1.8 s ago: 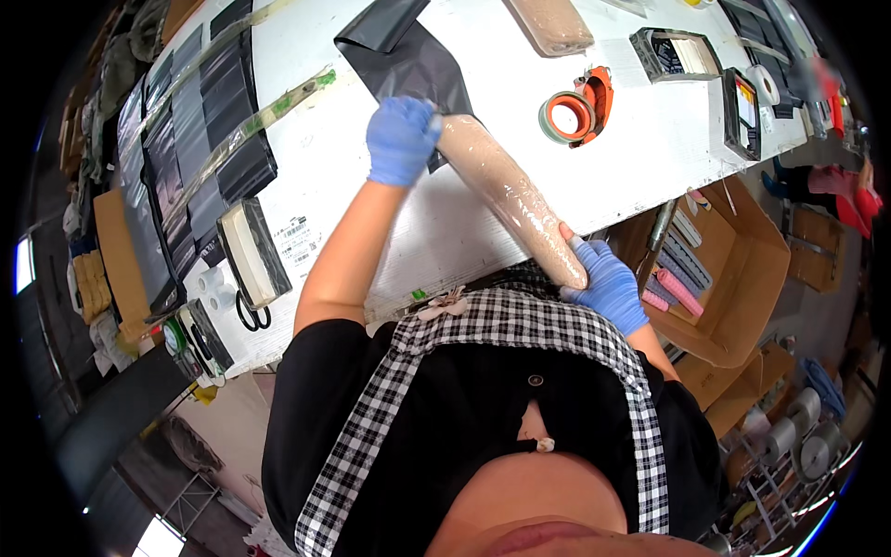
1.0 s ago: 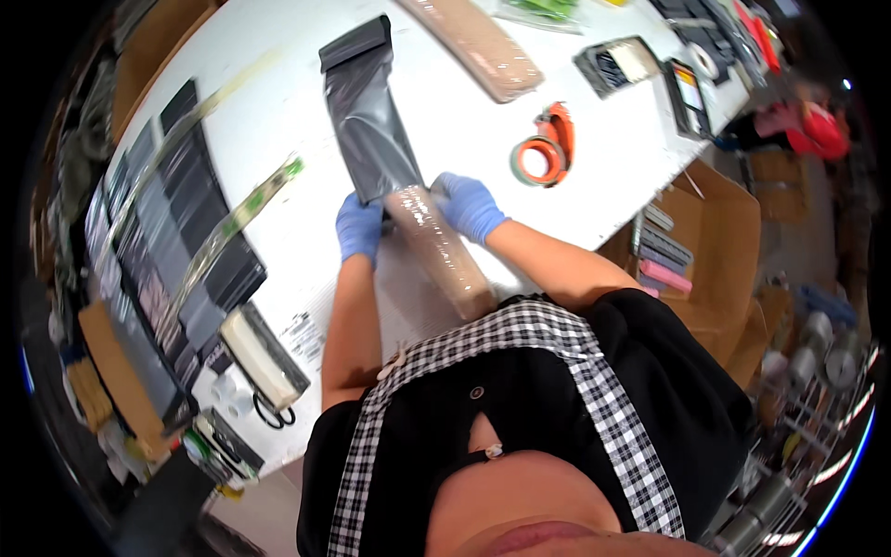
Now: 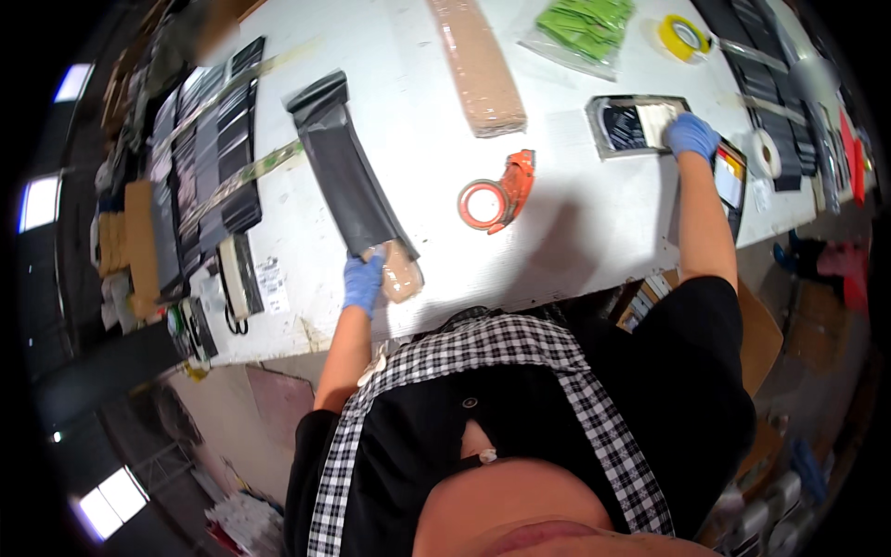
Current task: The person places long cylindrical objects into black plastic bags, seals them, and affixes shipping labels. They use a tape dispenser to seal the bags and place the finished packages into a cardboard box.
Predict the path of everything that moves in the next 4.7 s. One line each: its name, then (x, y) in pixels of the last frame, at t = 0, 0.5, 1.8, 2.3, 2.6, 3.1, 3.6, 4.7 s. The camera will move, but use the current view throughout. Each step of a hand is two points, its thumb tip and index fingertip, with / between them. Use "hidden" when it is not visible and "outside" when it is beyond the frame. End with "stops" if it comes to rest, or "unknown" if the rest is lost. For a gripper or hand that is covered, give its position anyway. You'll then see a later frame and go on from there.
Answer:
short beige plastic-wrapped roll: (398, 272) (393, 275) (395, 274) (413, 256) hidden hidden hidden hidden
black plastic mailer bag: (345, 174) (352, 166) (288, 214) (321, 201) (288, 235) (285, 299) (303, 298) (293, 314)
left hand: (382, 246)/(372, 240) (376, 248)/(370, 244) (372, 240)/(366, 233) (392, 264)/(386, 258) (372, 289)/(370, 285) (369, 329)/(369, 330) (371, 328)/(371, 328) (354, 305)/(358, 310)
right hand: (676, 124)/(682, 128) (687, 123)/(690, 126) (389, 260)/(396, 242) (430, 321)/(427, 310) (387, 284)/(381, 264) (398, 319)/(394, 308) (404, 353)/(408, 347) (414, 293)/(399, 291)

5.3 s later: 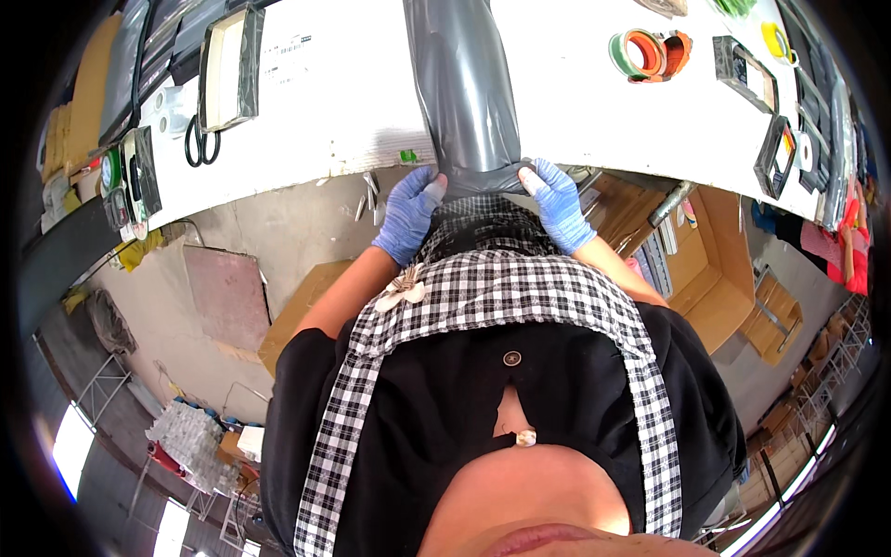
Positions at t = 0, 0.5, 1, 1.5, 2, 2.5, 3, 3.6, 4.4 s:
black plastic mailer bag: (464, 84) (452, 77) (429, 52) (429, 52) (429, 52) (429, 52) (429, 52) (429, 52) (465, 84)
white shipping label: (285, 64) (285, 64) (286, 71) (383, 80) (436, 96) (461, 100) (432, 141) (450, 132) (452, 30)
left hand: (443, 177)/(441, 183) (446, 165)/(456, 169) (310, 97)/(297, 93) (381, 135)/(386, 126) (424, 150)/(424, 154) (434, 163)/(434, 156) (441, 171)/(439, 169) (397, 166)/(393, 164) (476, 53)/(425, 18)
right hand: (521, 173)/(517, 170) (517, 166)/(502, 170) (561, 150)/(556, 150) (427, 137)/(424, 110) (450, 114)/(454, 111) (470, 123)/(475, 115) (460, 159)/(482, 97) (518, 112)/(512, 108) (461, 60)/(468, 15)

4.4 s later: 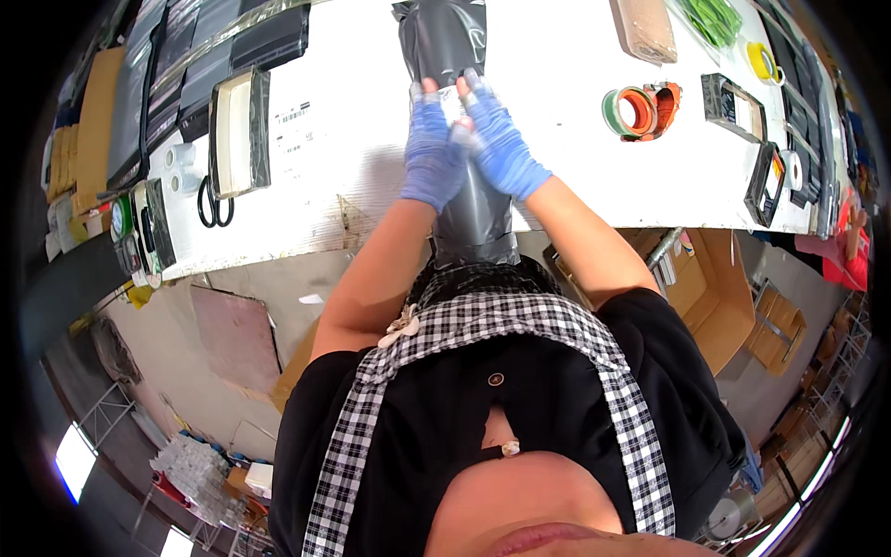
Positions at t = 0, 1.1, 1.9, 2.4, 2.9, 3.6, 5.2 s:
black plastic mailer bag: (464, 160) (451, 155) (448, 148) (453, 156) (425, 143) (460, 105) hidden
long beige plastic-wrapped roll: (643, 26) (643, 26) (643, 26) (643, 26) (643, 26) (643, 26) outside
orange tape dispenser: (642, 110) (507, 285) (493, 266) (454, 267) (498, 280) (577, 206) (646, 121)
white shipping label: (450, 107) (457, 140) (453, 128) (458, 119) (463, 111) (449, 104) hidden
left hand: (473, 120)/(425, 84) (459, 240)/(472, 240) (418, 238)/(375, 212) (414, 279)/(395, 235) (396, 232)/(379, 211) (407, 208)/(368, 169) (459, 164)/(469, 150)
right hand: (459, 127)/(464, 81) (511, 276)/(517, 237) (504, 275)/(506, 241) (470, 279)/(467, 232) (513, 297)/(497, 261) (591, 205)/(576, 173) (602, 33)/(639, 12)

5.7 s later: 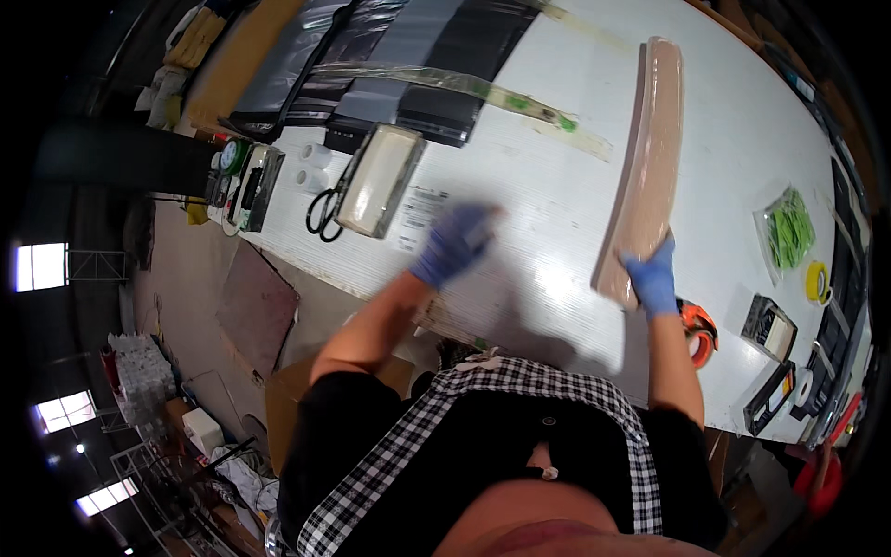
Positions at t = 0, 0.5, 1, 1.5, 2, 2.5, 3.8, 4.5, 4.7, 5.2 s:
long beige plastic-wrapped roll: (649, 174) (619, 166) (647, 218) (702, 380) (615, 382) (614, 420) (623, 396) (601, 350) (588, 290) (568, 235)
long gray plastic mailer bag: hidden hidden (332, 19) (426, 50) (539, 112) (563, 152) (557, 134) (534, 112) (529, 85) (519, 38)
left hand: (490, 231)/(499, 216) (364, 129)/(368, 118) outside unknown
right hand: (620, 251)/(663, 227) (602, 226)/(667, 196) (646, 277)/(644, 242) (647, 438)/(675, 379) (620, 455)/(622, 406) (602, 476)/(634, 447) (598, 461)/(644, 413) (589, 428)/(624, 373) (576, 371)/(611, 317) (605, 124)/(615, 121)

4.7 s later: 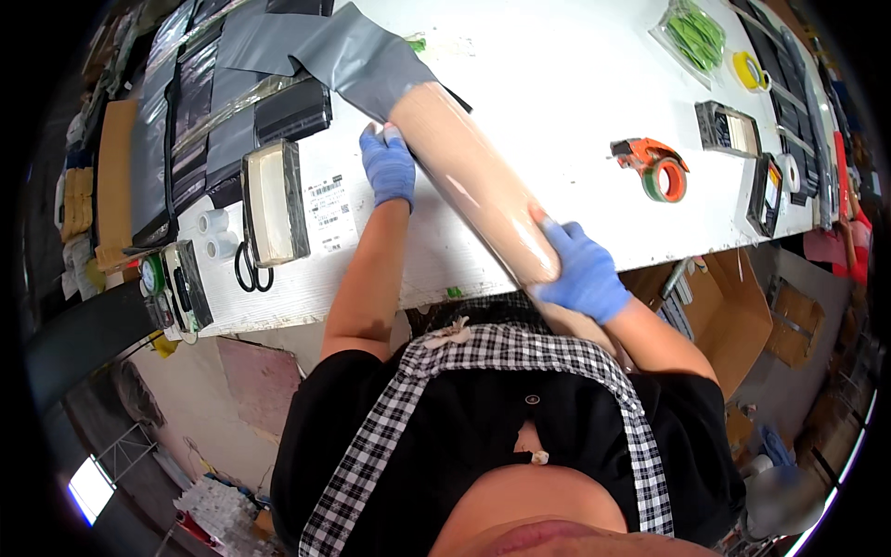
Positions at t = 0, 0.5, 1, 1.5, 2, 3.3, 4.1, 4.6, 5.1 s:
long beige plastic-wrapped roll: (480, 188) (460, 164) (542, 283) (535, 213) (528, 210) (547, 217) (541, 217) (526, 223) (520, 204)
long gray plastic mailer bag: (341, 53) (319, 23) (499, 116) (517, 62) (508, 46) (522, 76) (522, 73) (518, 45) (514, 41)
left hand: (384, 117)/(380, 112) (383, 83)/(375, 83) (505, 274)/(499, 266) (493, 218)/(486, 201) (519, 196)/(486, 151) (529, 155)/(517, 148) (538, 158)/(528, 152) (517, 162)/(498, 130) (498, 171)/(488, 155)
right hand: (535, 283)/(539, 209) (435, 45)/(448, 40) (569, 260)/(572, 261) (588, 223)/(591, 206) (740, 140)/(741, 140) (560, 184)/(548, 174) (533, 200)/(547, 154) (523, 195)/(537, 147) (528, 198)/(536, 157)

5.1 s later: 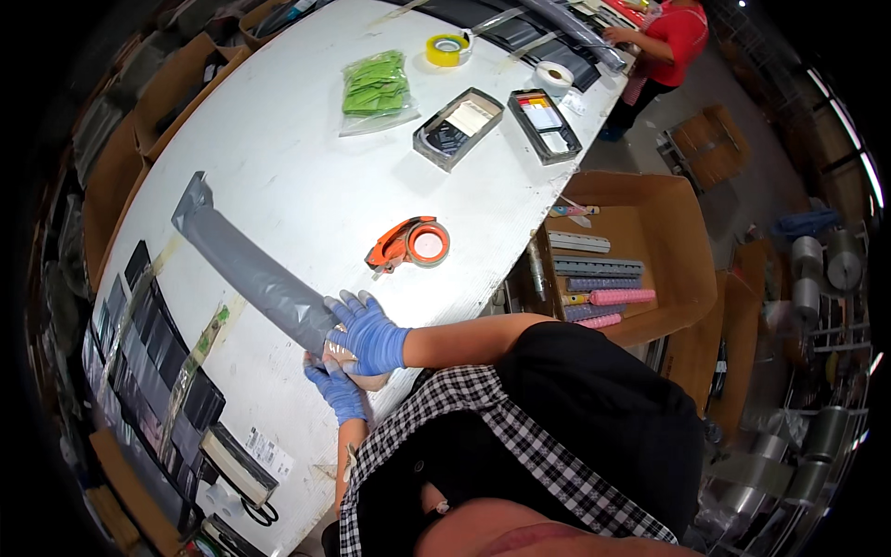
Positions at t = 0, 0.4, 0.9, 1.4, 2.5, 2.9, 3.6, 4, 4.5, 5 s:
long beige plastic-wrapped roll: (355, 365) (355, 354) (369, 345) hidden hidden hidden hidden hidden hidden hidden
long gray plastic mailer bag: (253, 272) (262, 277) (275, 277) (258, 302) (335, 367) (337, 369) (343, 370) (343, 373) (340, 374) (319, 363)
left hand: (325, 356)/(315, 349) (342, 367)/(339, 357) (353, 364)/(351, 358) (337, 386)/(332, 380) (390, 429)/(376, 429) (386, 433)/(373, 435) (385, 435)/(379, 433) (388, 436)/(384, 432) (377, 446)/(367, 439) (356, 414)/(358, 410)
right hand: (347, 363)/(332, 330) (355, 352)/(338, 324) (408, 379)/(392, 367) (336, 362)/(337, 354) (385, 428)/(372, 420) (391, 424)/(373, 426) (381, 428)/(372, 423) (386, 438)/(379, 432) (499, 377)/(496, 373) (385, 384)/(373, 389)

